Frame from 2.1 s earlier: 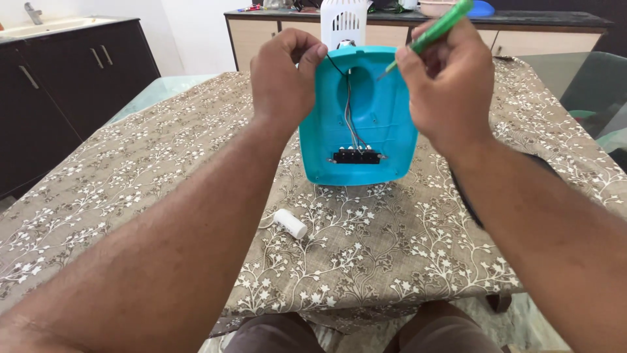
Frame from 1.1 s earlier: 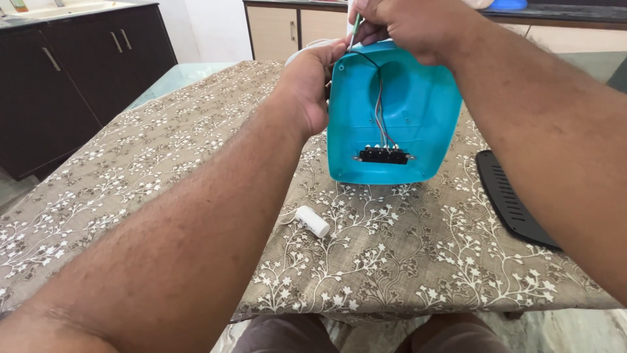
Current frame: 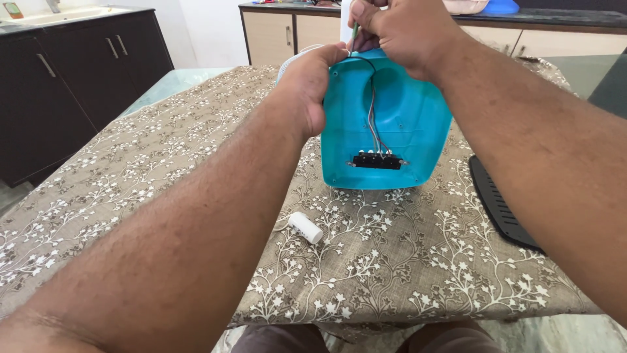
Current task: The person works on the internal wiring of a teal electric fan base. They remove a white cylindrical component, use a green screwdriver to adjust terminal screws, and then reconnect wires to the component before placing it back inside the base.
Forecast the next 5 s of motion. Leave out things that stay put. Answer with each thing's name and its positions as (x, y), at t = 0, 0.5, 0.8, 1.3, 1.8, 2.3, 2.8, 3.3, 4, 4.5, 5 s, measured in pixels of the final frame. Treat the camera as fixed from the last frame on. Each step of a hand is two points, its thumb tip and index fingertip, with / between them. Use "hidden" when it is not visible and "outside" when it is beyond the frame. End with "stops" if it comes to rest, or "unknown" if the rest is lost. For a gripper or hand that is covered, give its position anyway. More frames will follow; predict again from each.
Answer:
green screwdriver: (357, 24) (357, 6) (352, 5) (347, 9) (349, 7) (347, 10) (345, 10) (346, 12) (367, 9) (372, 13) (367, 16)
black fan wire: (367, 62) (368, 67) (366, 67) (364, 72) (362, 73) (361, 76) (362, 77) (361, 78) (371, 72) (369, 71) (368, 64)
left hand: (342, 46)/(350, 46) (343, 48)/(354, 61) (341, 49)/(352, 61) (341, 52)/(354, 64) (338, 50)/(350, 62) (341, 50)/(353, 64) (341, 49)/(354, 62) (339, 50)/(353, 63) (361, 56)/(342, 56) (364, 50)/(359, 51) (341, 53)/(331, 42)
right hand: (355, 9)/(352, 22) (350, 14)/(351, 27) (346, 14)/(345, 7) (342, 24)/(341, 7) (341, 26)/(342, 20) (339, 29)/(343, 26) (339, 35)/(345, 30) (340, 37)/(340, 30) (358, 21)/(358, 21) outside/(372, 8) (373, 3)/(367, 13)

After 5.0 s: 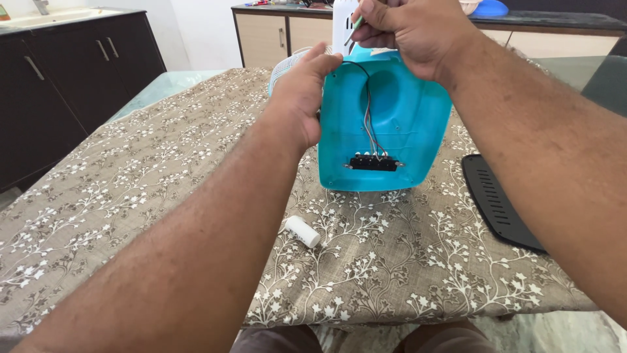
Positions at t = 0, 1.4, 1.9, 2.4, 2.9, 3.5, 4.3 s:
green screwdriver: (360, 20) hidden (411, 76) (422, 107) (418, 147) (411, 90) (384, 99)
black fan wire: (362, 67) (366, 70) (353, 72) (354, 130) (357, 122) (360, 92) (349, 99)
left hand: (334, 57)/(324, 45) (341, 59)/(351, 71) (344, 70)/(353, 74) (344, 145)/(341, 146) (341, 124)/(348, 127) (348, 88)/(348, 88) (346, 103)/(344, 98)
right hand: (365, 7)/(359, 17) outside/(410, 17) (369, 67)/(364, 68) (378, 110)/(391, 113) (381, 147)/(398, 155) (373, 93)/(378, 99) (359, 92)/(359, 105)

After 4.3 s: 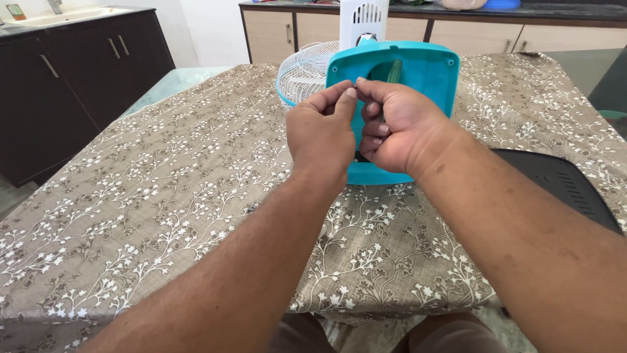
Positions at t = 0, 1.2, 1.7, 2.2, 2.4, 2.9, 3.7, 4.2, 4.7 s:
green screwdriver: (391, 86) outside (353, 6) (355, 2) (354, 4) (351, 3) (358, 5) (355, 4) (351, 0)
black fan wire: (356, 86) (366, 50) (369, 53) (369, 53) (369, 54) (367, 53) (370, 51) (369, 55) (367, 57)
left hand: (352, 90)/(351, 85) (345, 37)/(351, 43) (346, 44)/(358, 61) (346, 43)/(355, 58) (346, 45)/(352, 60) (346, 41)/(354, 56) stops
right hand: (365, 79)/(365, 93) outside outside/(347, 10) outside/(347, 12) outside/(345, 13) outside/(344, 11) outside/(351, 6) outside/(350, 14) (339, 6)/(342, 8)

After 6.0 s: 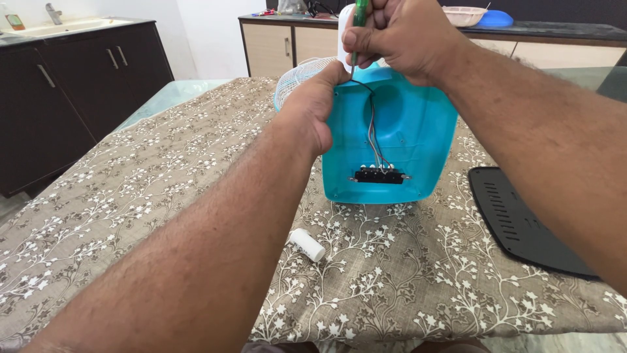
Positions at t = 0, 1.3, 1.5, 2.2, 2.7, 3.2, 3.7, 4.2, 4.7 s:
right hand: (345, 37)/(348, 34) (354, 23)/(358, 28) (352, 24)/(357, 29) (349, 37)/(351, 30) (345, 42)/(349, 32) (348, 37)/(351, 30) (356, 26)/(361, 30) (351, 31)/(359, 31) (348, 41)/(350, 29)

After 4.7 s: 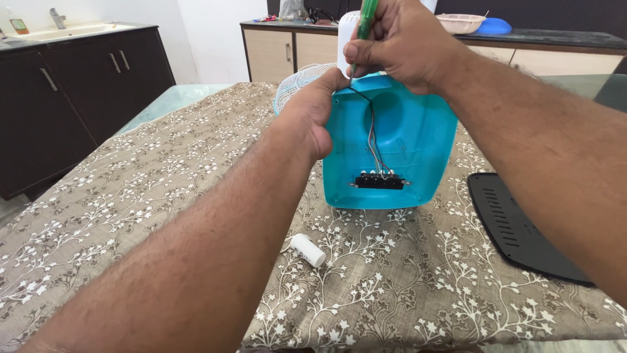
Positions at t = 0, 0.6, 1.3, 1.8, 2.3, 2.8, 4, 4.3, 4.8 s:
green screwdriver: (363, 31) (358, 34) (382, 73) (396, 96) (397, 140) (395, 158) (396, 155) stops
black fan wire: (363, 95) (360, 97) (359, 94) (356, 92) (370, 135) (373, 145) stops
left hand: (349, 73)/(354, 86) (345, 70)/(352, 85) (344, 78)/(354, 91) (346, 84)/(351, 95) (358, 151)/(360, 153) (369, 166)/(368, 180) (377, 158)/(374, 183) (377, 159)/(376, 184) (374, 167)/(376, 189)
right hand: (347, 50)/(350, 38) (343, 56)/(346, 42) (412, 4)/(403, 20) (371, 76)/(365, 96) (378, 127)/(374, 144) (373, 150)/(367, 167) (372, 162)/(365, 168) (371, 162)/(369, 172) (373, 162)/(373, 163)

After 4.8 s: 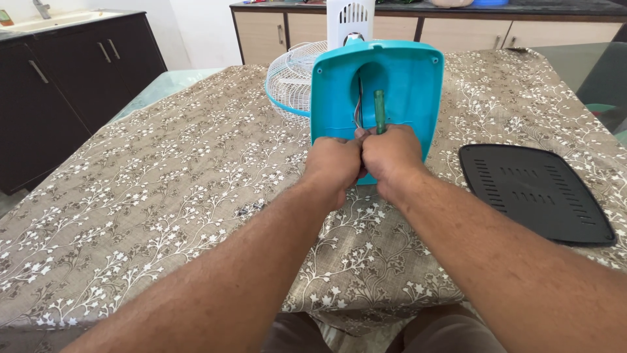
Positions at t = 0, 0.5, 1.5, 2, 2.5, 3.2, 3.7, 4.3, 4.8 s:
green screwdriver: (380, 122) (397, 115) (382, 120) (376, 121) (380, 110) (371, 205) (384, 213) stops
black fan wire: (361, 116) (373, 108) (360, 108) (360, 108) (365, 97) (354, 117) (362, 105) (366, 97) (367, 93)
left hand: (362, 138)/(364, 160) (357, 155)/(369, 159) (359, 136)/(362, 149) (358, 147)/(352, 154) (363, 138)/(358, 148) (350, 145)/(359, 157) (366, 127)/(363, 159) (366, 129)/(365, 134) (371, 135)/(366, 118)
right hand: (360, 134)/(360, 135) (370, 115)/(377, 132) (360, 120)/(359, 137) (355, 123)/(356, 136) (355, 110)/(361, 127) (377, 196)/(390, 200) (357, 120)/(348, 143) (364, 115)/(363, 125) (368, 109)/(367, 113)

